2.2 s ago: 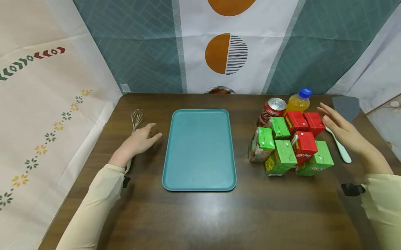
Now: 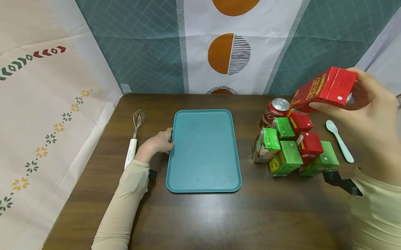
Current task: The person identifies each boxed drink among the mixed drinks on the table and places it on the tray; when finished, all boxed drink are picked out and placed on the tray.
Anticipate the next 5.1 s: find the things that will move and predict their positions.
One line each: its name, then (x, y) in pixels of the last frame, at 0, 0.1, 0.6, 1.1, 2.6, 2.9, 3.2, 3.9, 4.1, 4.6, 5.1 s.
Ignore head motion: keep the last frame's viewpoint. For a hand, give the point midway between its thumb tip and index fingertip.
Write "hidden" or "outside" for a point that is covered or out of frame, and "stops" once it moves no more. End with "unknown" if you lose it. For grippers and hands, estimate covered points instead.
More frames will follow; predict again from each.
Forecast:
red drink carton: (323, 90) (312, 88) (237, 100) (199, 109) (179, 110) stops
right hand: (322, 91) (311, 90) (234, 97) (197, 102) (177, 102) (180, 103) (191, 107) (264, 139) (288, 144) (316, 150) (316, 156)

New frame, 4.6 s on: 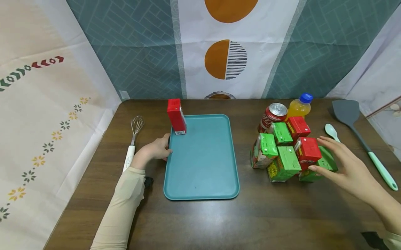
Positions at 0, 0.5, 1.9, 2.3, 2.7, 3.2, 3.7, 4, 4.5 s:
green drink carton with yellow flower: (321, 165) (319, 164) (350, 162) (352, 146) (300, 129) (234, 124) (209, 122) (202, 120) (196, 119)
right hand: (313, 155) (314, 161) (353, 153) (363, 132) (302, 124) (232, 117) (203, 115) (196, 114) (190, 113)

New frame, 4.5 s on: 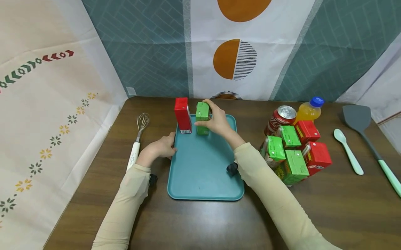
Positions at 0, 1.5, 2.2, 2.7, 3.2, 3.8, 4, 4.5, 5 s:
red drink carton: (317, 157) (317, 157) (317, 157) (317, 157) (318, 156) (330, 155) (336, 151) (344, 124) (286, 116)
right hand: (196, 112) (235, 115) (308, 140) (311, 153) (312, 158) (329, 153) (340, 151) (351, 119) (287, 113)

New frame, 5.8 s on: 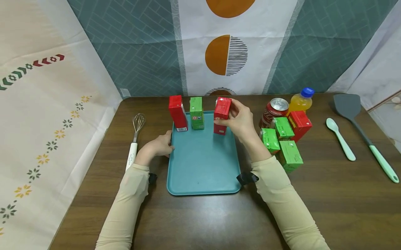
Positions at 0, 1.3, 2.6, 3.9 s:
red drink carton: (222, 115) (216, 110) stops
right hand: (219, 108) (218, 102) (291, 115) (298, 122)

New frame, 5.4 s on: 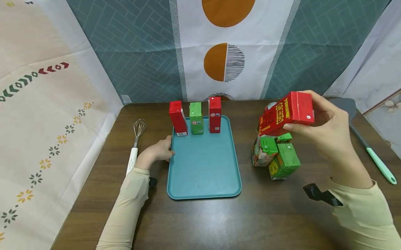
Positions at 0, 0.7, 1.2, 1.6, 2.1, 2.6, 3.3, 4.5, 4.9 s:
red drink carton: (286, 115) (218, 134) (196, 139) (186, 142) (179, 139) stops
right hand: (291, 110) (216, 125) (192, 129) (180, 134) (174, 131) (180, 131) (236, 145) (281, 159) (280, 158)

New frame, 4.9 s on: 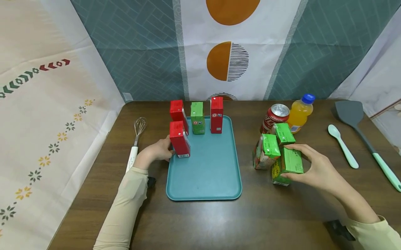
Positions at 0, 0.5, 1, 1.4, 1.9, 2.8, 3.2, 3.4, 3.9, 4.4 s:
green drink carton with yellow flower: (288, 166) (288, 167) (287, 174) (262, 169) (223, 147) (202, 139) stops
right hand: (282, 162) (283, 164) (282, 174) (257, 168) (217, 144) (193, 134) (198, 133) (203, 136) (227, 147) (274, 139)

